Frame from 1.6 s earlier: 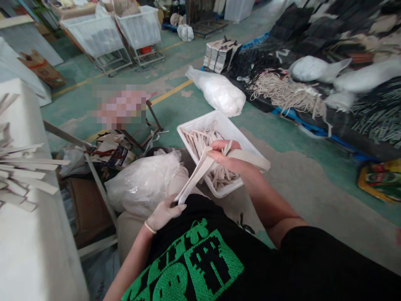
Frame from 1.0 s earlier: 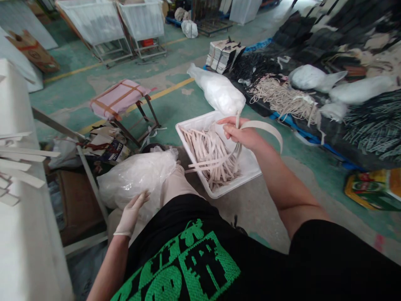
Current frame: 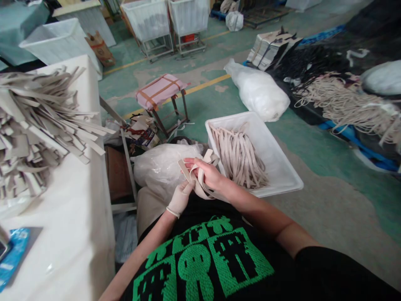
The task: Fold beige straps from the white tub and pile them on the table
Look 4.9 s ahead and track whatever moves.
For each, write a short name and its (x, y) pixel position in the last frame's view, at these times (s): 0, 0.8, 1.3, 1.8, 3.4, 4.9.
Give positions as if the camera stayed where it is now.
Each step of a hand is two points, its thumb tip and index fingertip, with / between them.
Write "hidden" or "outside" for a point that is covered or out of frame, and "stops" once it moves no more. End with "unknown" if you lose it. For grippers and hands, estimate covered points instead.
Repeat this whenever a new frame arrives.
bunch of beige straps: (199, 176) (192, 178) (210, 169) (207, 167) (184, 157) (200, 175)
clear plastic bag of sleeves: (162, 169) (162, 169) (162, 169) (169, 166) (142, 184) (142, 184)
left hand: (196, 180)/(200, 177) (188, 180)/(190, 185) (174, 198)/(172, 187) (162, 186)/(155, 185) (129, 205)/(110, 196) unknown
right hand: (192, 159)/(186, 162) (192, 188)/(194, 188) (204, 172)/(206, 176) (203, 172)/(204, 177) (176, 160)/(178, 162) (195, 178)/(195, 184)

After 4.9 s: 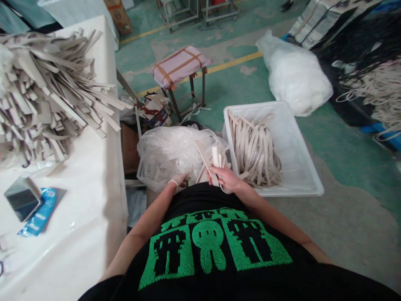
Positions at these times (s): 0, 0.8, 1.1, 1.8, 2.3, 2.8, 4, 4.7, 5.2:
bunch of beige straps: (214, 166) (199, 140) (198, 145) (192, 137) (194, 131) (210, 168) (199, 174) (199, 165) (199, 167)
clear plastic sleeve: hidden (190, 173) (196, 174) (191, 174) (193, 165) (175, 156) (159, 154) (170, 150) (174, 148)
right hand: (209, 168)/(207, 174) (191, 140)/(187, 145) (186, 148)/(183, 152) (184, 149)/(190, 150) (186, 137)/(188, 140) (205, 174)/(211, 183) (197, 179)/(202, 185) (193, 172)/(199, 176) (194, 172)/(198, 176)

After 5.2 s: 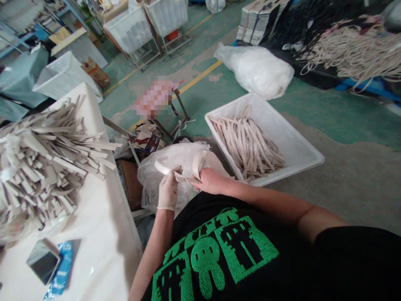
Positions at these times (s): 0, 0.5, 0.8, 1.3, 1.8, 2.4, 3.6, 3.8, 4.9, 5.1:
bunch of beige straps: (191, 176) (192, 170) (195, 180) (194, 159) (212, 179) (214, 184) (218, 160) (209, 152) (262, 145) (306, 92)
clear plastic sleeve: (163, 168) (173, 164) (173, 170) (160, 136) (200, 173) (196, 179) hidden hidden hidden hidden
left hand: (175, 171)/(178, 169) (182, 171)/(184, 167) (179, 171)/(183, 169) (178, 145)/(181, 139) (201, 170)/(206, 172) (196, 170)/(202, 170) (180, 157)/(185, 155) (198, 172)/(204, 173) (238, 183)/(236, 185) (199, 181)/(202, 179)
right hand: (189, 183)/(194, 185) (187, 178)/(192, 182) (194, 188)/(200, 195) (189, 167)/(194, 172) (208, 187)/(215, 192) (205, 183)/(196, 181) (214, 159)/(210, 163) (205, 144)/(201, 147) (267, 127)/(260, 133) (295, 87)/(291, 91)

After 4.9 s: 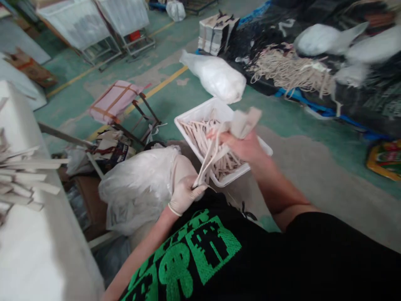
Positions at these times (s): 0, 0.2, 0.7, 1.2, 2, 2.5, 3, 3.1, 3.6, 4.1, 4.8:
bunch of beige straps: (219, 146) (244, 100) (232, 122) (209, 155) (186, 179) (181, 177) (180, 176) (178, 176) (156, 197) (168, 154) (176, 144)
clear plastic sleeve: hidden hidden hidden hidden hidden hidden (141, 199) (142, 200) (123, 209) (147, 144) (162, 169)
left hand: (204, 184)/(203, 185) (169, 187)/(173, 184) (132, 206)/(126, 207) (124, 209)/(126, 210) (163, 190)/(162, 187) (155, 194)/(148, 190) (142, 202)/(144, 203) (136, 206)/(137, 204) (112, 222)/(115, 204) (138, 214)/(142, 199) (148, 213)/(147, 199)
right hand: (217, 131)/(213, 136) (236, 96)/(235, 98) (217, 123)/(214, 126) (195, 161)/(194, 163) (176, 188)/(174, 191) (174, 185)/(172, 189) (174, 183)/(172, 187) (172, 182)/(169, 188) (138, 193)/(135, 210) (152, 145)/(148, 150) (160, 135)/(156, 143)

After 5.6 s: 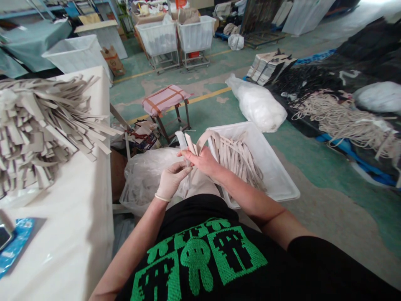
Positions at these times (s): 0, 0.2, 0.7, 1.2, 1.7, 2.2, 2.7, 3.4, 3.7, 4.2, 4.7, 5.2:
bunch of beige straps: (197, 149) (195, 147) (191, 140) (189, 146) (186, 135) (188, 133) (194, 177) (189, 183) (190, 182) (205, 178) (219, 171) (209, 180)
clear plastic sleeve: (185, 155) (185, 157) (185, 158) (181, 171) (189, 175) (188, 171) (173, 179) (180, 175) (184, 178) (190, 165) (208, 153) (201, 167)
left hand: (193, 169)/(190, 165) (193, 171)/(190, 168) (193, 172)/(191, 173) (183, 165)/(183, 162) (196, 181)/(196, 178) (202, 198)/(203, 198) (168, 170)/(169, 176) (177, 169)/(180, 174) (184, 173)/(186, 178) (196, 169)/(196, 172) (211, 165)/(210, 167) (205, 164)/(204, 165)
right hand: (181, 151)/(178, 157) (180, 151)/(178, 156) (174, 143)/(179, 149) (173, 151)/(176, 155) (173, 145)/(177, 148) (175, 138)/(178, 141) (187, 168)/(183, 183) (182, 189)/(187, 202) (181, 185)/(185, 200) (201, 181)/(201, 189) (211, 176)/(208, 183) (203, 181)/(202, 193)

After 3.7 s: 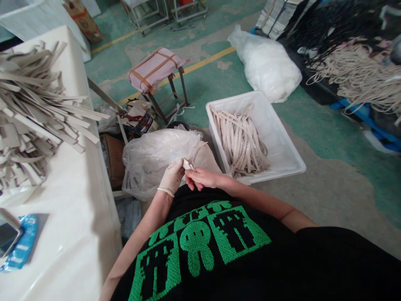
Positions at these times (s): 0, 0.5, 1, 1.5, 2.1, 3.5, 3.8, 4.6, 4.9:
bunch of beige straps: (191, 167) (207, 162) (222, 153) (212, 163) (214, 156) (208, 159) (218, 157) (197, 153) (199, 151)
clear plastic sleeve: (184, 163) (190, 149) (210, 133) (202, 150) (204, 153) (193, 160) hidden hidden hidden
left hand: (183, 158)/(187, 163) (197, 153)/(198, 156) (214, 147)/(213, 149) (206, 147)/(205, 147) (204, 148)/(204, 149) (203, 160)/(206, 167) (195, 147)/(210, 159) (181, 146)/(190, 147) (198, 151)/(199, 163)
right hand: (182, 171)/(188, 185) (203, 165)/(204, 173) (214, 159)/(211, 166) (206, 165)/(205, 177) (205, 161)/(204, 172) (200, 160)/(195, 160) (211, 163)/(204, 168) (200, 156)/(193, 165) (192, 153)/(194, 164)

